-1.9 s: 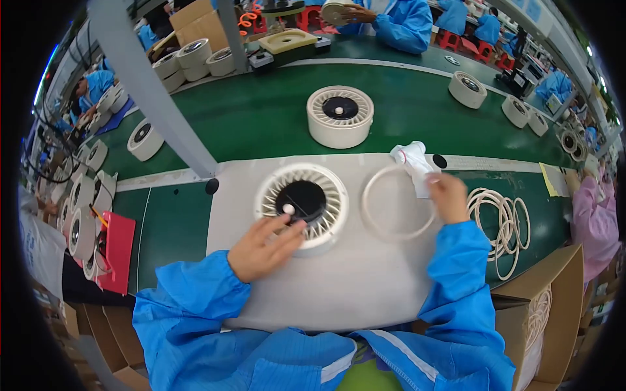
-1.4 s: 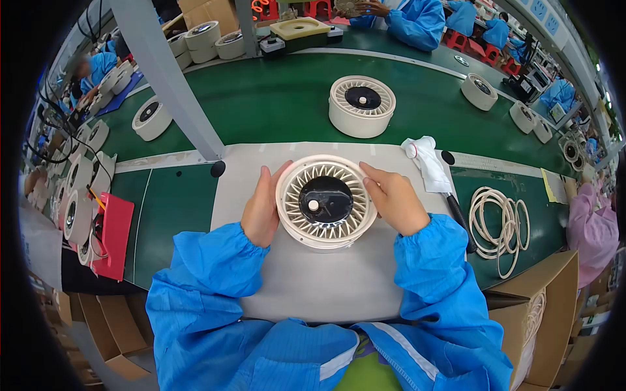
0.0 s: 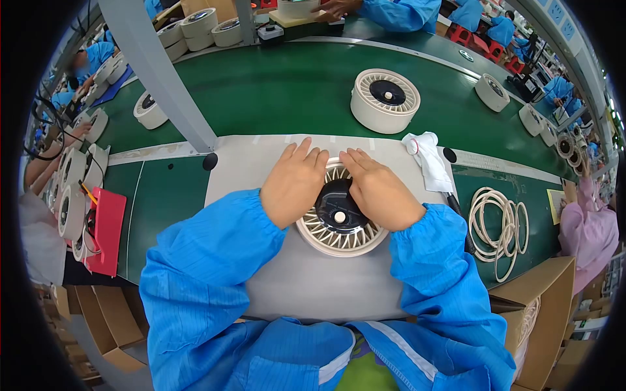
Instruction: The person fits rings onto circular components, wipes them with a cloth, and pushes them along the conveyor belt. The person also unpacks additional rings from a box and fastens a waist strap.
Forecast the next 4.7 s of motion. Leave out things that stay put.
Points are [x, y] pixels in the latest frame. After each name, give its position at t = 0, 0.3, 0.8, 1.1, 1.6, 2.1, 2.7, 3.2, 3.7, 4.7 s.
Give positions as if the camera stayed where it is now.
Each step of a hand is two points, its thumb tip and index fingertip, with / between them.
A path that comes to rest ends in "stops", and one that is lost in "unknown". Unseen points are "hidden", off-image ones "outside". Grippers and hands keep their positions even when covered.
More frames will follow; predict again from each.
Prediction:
round cream fan housing with black center: [340, 208] [343, 212] [353, 210] [326, 121] [320, 87] [338, 42] stops
thin cream plastic ring: [340, 207] [344, 211] [363, 214] [329, 115] [323, 80] [327, 79] [327, 79] hidden hidden hidden
round cream fan housing with black center: [151, 109] [151, 109] [151, 109] [151, 109] [151, 109] [151, 109] [151, 109] [195, 81] [301, 186] [319, 204]
thin cream plastic ring: hidden hidden hidden hidden [514, 226] [386, 155] [339, 199] [343, 201] [403, 160] [322, 198]
left hand: [321, 172]/[324, 152] [334, 180]/[336, 159] [337, 265]/[358, 234] [325, 166]/[341, 136] [332, 132]/[329, 98] [306, 164]/[296, 131] [260, 97]/[243, 64] [209, 80]/[201, 73] [290, 240]/[311, 194] [281, 158]/[301, 154]
right hand: [359, 182]/[346, 155] [350, 185]/[349, 145] [496, 171]/[505, 168] [478, 195]/[489, 200] [514, 209]/[516, 215] [395, 200]/[387, 187] [372, 192]/[370, 170] [374, 189]/[370, 170] [432, 159]/[434, 144] [345, 163]/[337, 149]

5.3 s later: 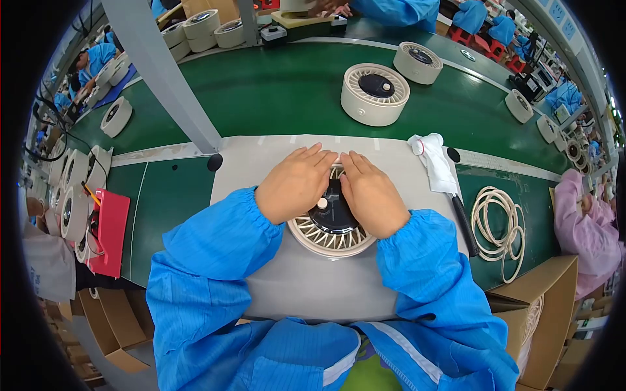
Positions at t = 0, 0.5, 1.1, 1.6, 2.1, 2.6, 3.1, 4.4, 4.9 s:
round cream fan housing with black center: [333, 212] [346, 219] [348, 102] [494, 116] stops
thin cream plastic ring: [333, 209] [346, 217] [316, 89] [315, 82] stops
bunch of cream plastic rings: hidden hidden [537, 331] [537, 331] [528, 323] [551, 310] [546, 317] [561, 315] [555, 217]
left hand: [325, 175]/[333, 154] [314, 235]/[293, 178] [324, 132]/[337, 101] [384, 185]/[409, 162] [381, 190]/[400, 168] [379, 187]/[398, 169] [375, 185]/[393, 168] [375, 189]/[391, 176] [378, 192]/[393, 178]
right hand: [347, 181]/[347, 156] [449, 134]/[453, 110] [500, 238]/[506, 227] [525, 360]/[528, 349] [508, 320]/[507, 329] [563, 302]/[562, 303] [539, 305]/[543, 304] [569, 311]/[568, 310] [549, 224]/[553, 219]

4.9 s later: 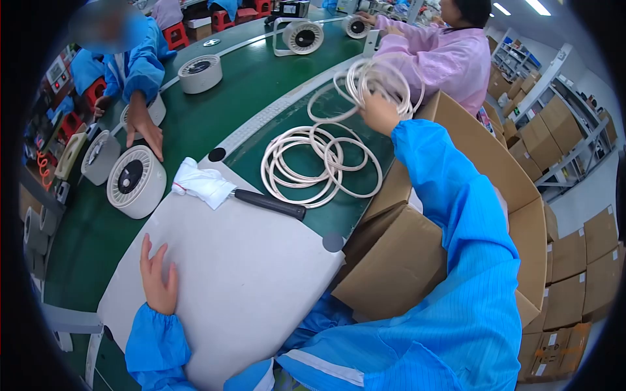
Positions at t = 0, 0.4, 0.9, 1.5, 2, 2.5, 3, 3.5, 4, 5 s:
bunch of cream plastic rings: [372, 90] [369, 128] [369, 128] [369, 128] [369, 128] hidden hidden hidden hidden hidden
bunch of cream plastic rings: [453, 239] [453, 242] [452, 245] [444, 237] [489, 180] [375, 116] [367, 135] [359, 146] [355, 137] [353, 130]
white foam packing sheet: [434, 186] [434, 186] [434, 186] [434, 186] [434, 186] [434, 186] [434, 186] [434, 186] [447, 194] [537, 146]
left hand: [169, 267]/[165, 248] [168, 268]/[166, 248] [167, 263]/[168, 245] [166, 265]/[167, 249] [167, 266]/[169, 251] [308, 226]/[308, 178] [341, 181]/[347, 137] [346, 189]/[353, 153] [322, 152]/[318, 129] [321, 151]/[304, 118]
right hand: [364, 105]/[366, 96] [381, 123]/[378, 115] [464, 252]/[458, 221] [441, 237]/[438, 221] [504, 174]/[499, 169] [392, 106]/[383, 103] [381, 124]/[387, 105] [445, 187]/[445, 168] [440, 174]/[439, 172] [615, 146]/[607, 122]

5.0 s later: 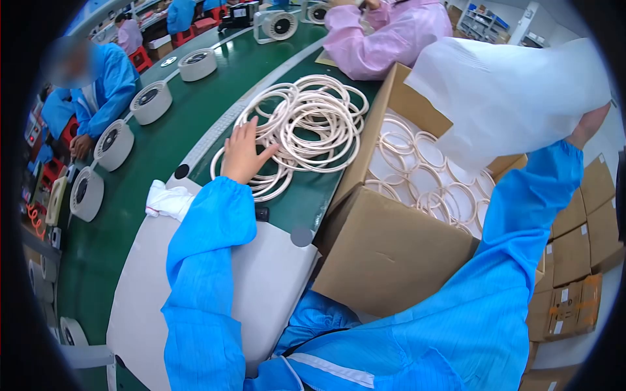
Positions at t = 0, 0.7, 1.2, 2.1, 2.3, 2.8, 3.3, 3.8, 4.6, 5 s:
white foam packing sheet: [504, 98] [133, 302] hidden outside outside outside outside hidden hidden hidden
round cream fan housing with black center: [73, 334] [73, 334] [73, 334] [73, 334] [73, 334] [73, 334] [73, 334] [73, 334] [69, 300] [138, 323]
thin cream plastic ring: hidden hidden hidden hidden hidden hidden hidden hidden [236, 90] [121, 286]
left hand: [275, 148]/[254, 118] [148, 320]/[147, 244] outside outside outside outside outside [160, 389]/[156, 372] [89, 299]/[66, 287] [167, 351]/[147, 331]
right hand: [597, 86]/[582, 60] [112, 270]/[56, 236] outside [130, 257]/[123, 247] [129, 220]/[125, 208] [126, 347]/[120, 332] [230, 161]/[232, 152] [267, 96]/[270, 92] [268, 62]/[273, 61] [125, 237]/[125, 234]

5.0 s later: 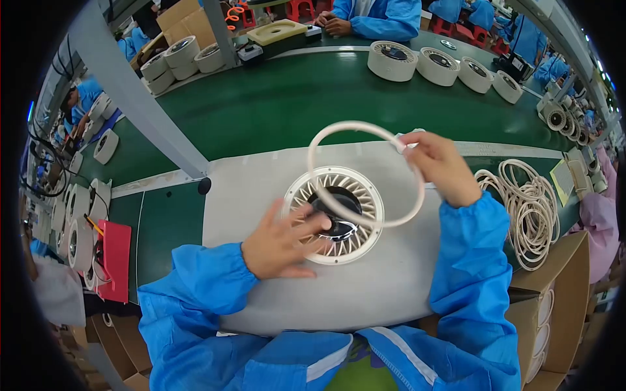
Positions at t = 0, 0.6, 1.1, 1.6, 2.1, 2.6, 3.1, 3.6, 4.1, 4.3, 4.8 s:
round cream fan housing with black center: [335, 215] [336, 217] [337, 214] [339, 216] [359, 218] [333, 126] [348, 176] [339, 178] [338, 184] [339, 181] [342, 88]
thin cream plastic ring: [366, 175] [341, 213] [335, 213] [338, 215] [359, 218] [327, 117] [342, 169] [341, 169] [344, 172] [344, 169] [322, 82]
mallet wrapped in white cloth: [429, 169] [429, 169] [429, 169] [429, 169] [429, 169] [429, 169] [418, 161] [412, 182] [310, 163] [366, 124] [424, 178]
left hand: [309, 255]/[326, 227] [278, 175]/[306, 172] [307, 199]/[307, 178] [323, 189]/[329, 163] [329, 231]/[301, 172] [331, 177]/[342, 144] [336, 226]/[344, 188] [334, 231]/[346, 194] [338, 237]/[349, 205] [335, 230]/[349, 201] [322, 118]/[329, 89]
right hand: [410, 150]/[403, 144] [389, 190]/[378, 176] [358, 192]/[358, 164] [353, 190]/[350, 159] [441, 142]/[444, 123] [468, 189]/[478, 186] [424, 161]/[429, 146] [423, 176]/[425, 174] [316, 145]/[333, 145] [374, 117]/[388, 121] [488, 160]/[494, 153]

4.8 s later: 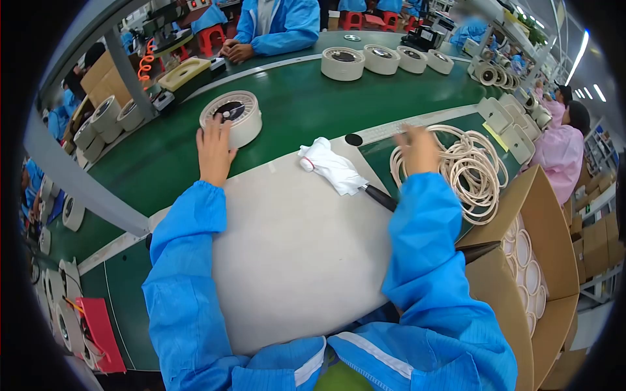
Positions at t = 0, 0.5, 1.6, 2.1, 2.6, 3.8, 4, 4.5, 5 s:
round cream fan housing with black center: [232, 118] [146, 93] stops
thin cream plastic ring: [229, 112] [242, 106] hidden hidden hidden hidden hidden hidden hidden
thin cream plastic ring: hidden hidden [269, 233] [255, 219] [258, 219] [257, 221] [258, 221] [254, 226] [243, 171]
right hand: [398, 136]/[404, 127] [437, 143]/[443, 143] [277, 200]/[273, 194] [282, 196]/[275, 183] [282, 186]/[273, 176] [280, 189]/[270, 187] [281, 190]/[271, 188] [278, 197]/[269, 186] [284, 177]/[271, 186]

